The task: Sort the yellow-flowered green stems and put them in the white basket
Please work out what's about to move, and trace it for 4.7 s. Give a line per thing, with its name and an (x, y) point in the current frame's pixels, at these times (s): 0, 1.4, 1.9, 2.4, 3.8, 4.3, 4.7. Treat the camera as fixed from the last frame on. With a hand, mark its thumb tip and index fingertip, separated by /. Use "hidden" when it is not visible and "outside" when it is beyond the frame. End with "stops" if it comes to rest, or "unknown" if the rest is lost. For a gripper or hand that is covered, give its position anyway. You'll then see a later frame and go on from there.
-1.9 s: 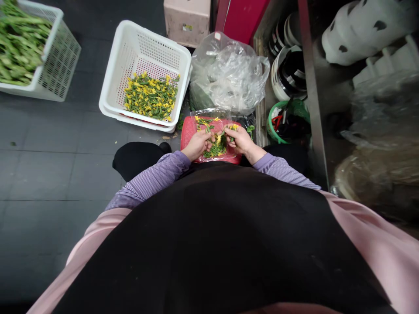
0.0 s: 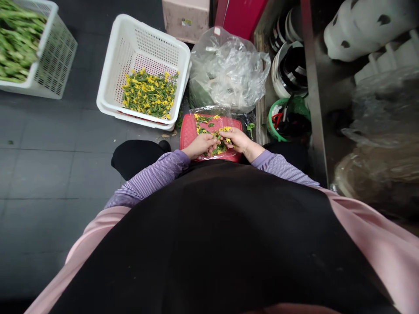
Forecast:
bunch of yellow-flowered green stems: (227, 135) (225, 136) (221, 130) (218, 126) (210, 122) (225, 134) (225, 135)
left hand: (219, 140)/(217, 145) (216, 142)/(219, 146) (213, 153)/(222, 152) (212, 142)/(214, 143) (212, 150)/(217, 144) (214, 135)/(216, 133) (216, 136)/(215, 138)

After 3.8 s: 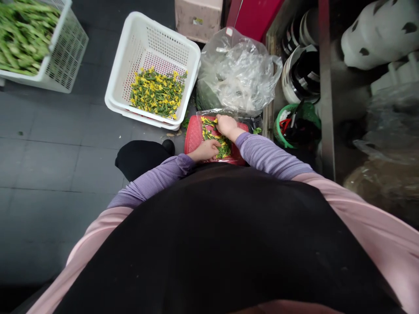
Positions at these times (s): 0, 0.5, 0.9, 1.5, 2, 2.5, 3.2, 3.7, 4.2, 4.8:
bunch of yellow-flowered green stems: (217, 124) (232, 138) (232, 139) (231, 140) (231, 137) (232, 139) (230, 142) (234, 131) (234, 133) (233, 136)
left hand: (217, 154)/(222, 147) (220, 139)/(222, 137) (223, 140)/(222, 142) (227, 143)/(223, 144) (223, 142)/(222, 145) (218, 150)/(222, 147) (224, 145)/(224, 145) (220, 146)/(219, 148) (220, 150)/(219, 150) (221, 135)/(221, 136)
right hand: (219, 124)/(217, 122) (221, 143)/(229, 142) (223, 145)/(229, 143) (222, 149)/(222, 147) (222, 145)/(224, 145) (235, 148)/(237, 145) (224, 153)/(227, 150) (225, 129)/(226, 129) unknown

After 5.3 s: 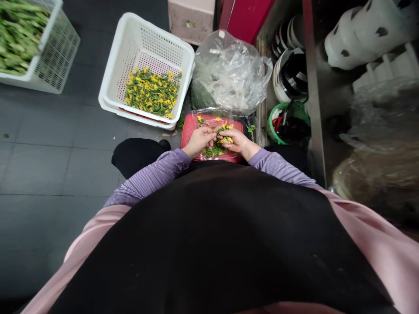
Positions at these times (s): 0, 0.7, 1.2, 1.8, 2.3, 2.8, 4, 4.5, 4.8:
bunch of yellow-flowered green stems: (226, 133) (228, 135) (208, 122) (222, 135) (227, 138) (208, 120) (177, 83) (167, 85) hidden
left hand: (219, 133)/(215, 137) (215, 141)/(214, 142) (213, 151)/(215, 150) (213, 136)/(211, 135) (216, 140)/(215, 142) (213, 150)/(215, 142) (214, 140)/(213, 142) (214, 144)/(213, 146) (209, 137)/(210, 140)
right hand: (217, 134)/(217, 132) (219, 128)/(222, 132) (209, 125)/(206, 122) (218, 141)/(219, 140) (219, 140)/(222, 138) (208, 122)/(206, 121) (171, 71)/(174, 78) unknown

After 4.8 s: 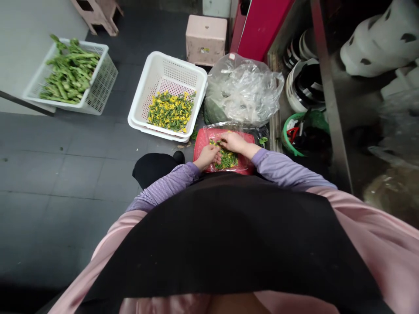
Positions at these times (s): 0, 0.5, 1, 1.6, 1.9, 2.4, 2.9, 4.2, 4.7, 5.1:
small bunch of yellow-flowered green stems: (219, 142) (225, 144) (221, 149) (216, 149) (222, 147) (226, 149) (227, 149) (228, 150) (224, 137) (220, 143)
left hand: (220, 149)/(221, 152) (226, 165)/(227, 167) (218, 160)/(219, 160) (217, 152)/(218, 155) (220, 145)/(218, 148) (219, 143)/(217, 148) (224, 154)/(227, 159) (225, 155)/(224, 159) (226, 160)/(224, 164) (224, 157)/(223, 159)
right hand: (221, 143)/(218, 143) (227, 150)/(225, 149) (220, 149)/(219, 151) (219, 153)/(223, 155) (222, 147)/(222, 147) (224, 149)/(226, 147) (223, 150)/(226, 149) (225, 151)/(225, 150) (221, 140)/(222, 140) (221, 146)/(219, 145)

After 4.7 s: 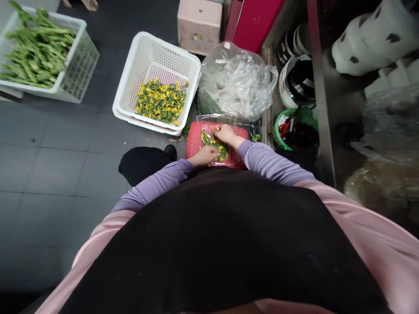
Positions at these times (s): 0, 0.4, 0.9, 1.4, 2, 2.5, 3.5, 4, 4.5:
small bunch of yellow-flowered green stems: (218, 131) (214, 137) (223, 138) (224, 139) (225, 142) (225, 145) (224, 144) (227, 144) (214, 134)
left hand: (220, 155)/(218, 159) (218, 152)/(217, 154) (215, 143)/(216, 143) (216, 142)/(216, 147) (217, 145)/(217, 144) (218, 145)/(218, 149) (219, 146)/(216, 149) (216, 150)/(216, 146) (220, 161)/(221, 163)
right hand: (214, 134)/(216, 135) (214, 141)/(213, 140) (218, 143)/(221, 143) (215, 144)/(219, 146) (218, 147)/(221, 148) (218, 150)/(222, 150) (213, 145)/(219, 150) (220, 145)/(222, 148) (211, 139)/(212, 138)

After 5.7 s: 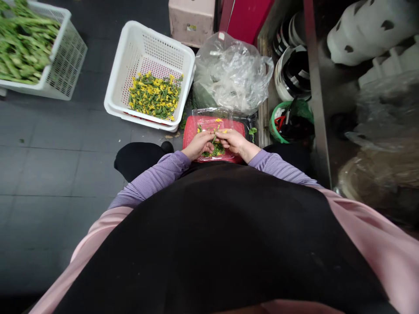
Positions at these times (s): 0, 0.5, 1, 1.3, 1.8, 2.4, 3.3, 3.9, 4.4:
small bunch of yellow-flowered green stems: (224, 134) (225, 135) (225, 133) (224, 140) (227, 139) (225, 142) (224, 137) (218, 127) (212, 129)
left hand: (217, 134)/(216, 137) (214, 134)/(213, 137) (218, 137)/(215, 140) (221, 137)/(215, 141) (218, 137)/(213, 142) (220, 138)/(215, 141) (216, 143)/(215, 146) (217, 153)/(219, 155) (213, 149)/(216, 150)
right hand: (211, 133)/(216, 136) (213, 127)/(222, 136) (213, 127)/(218, 135) (215, 129)/(220, 136) (218, 128)/(221, 133) (217, 132)/(220, 134) (214, 133)/(219, 137) (213, 123)/(213, 125) (213, 132)/(211, 132)

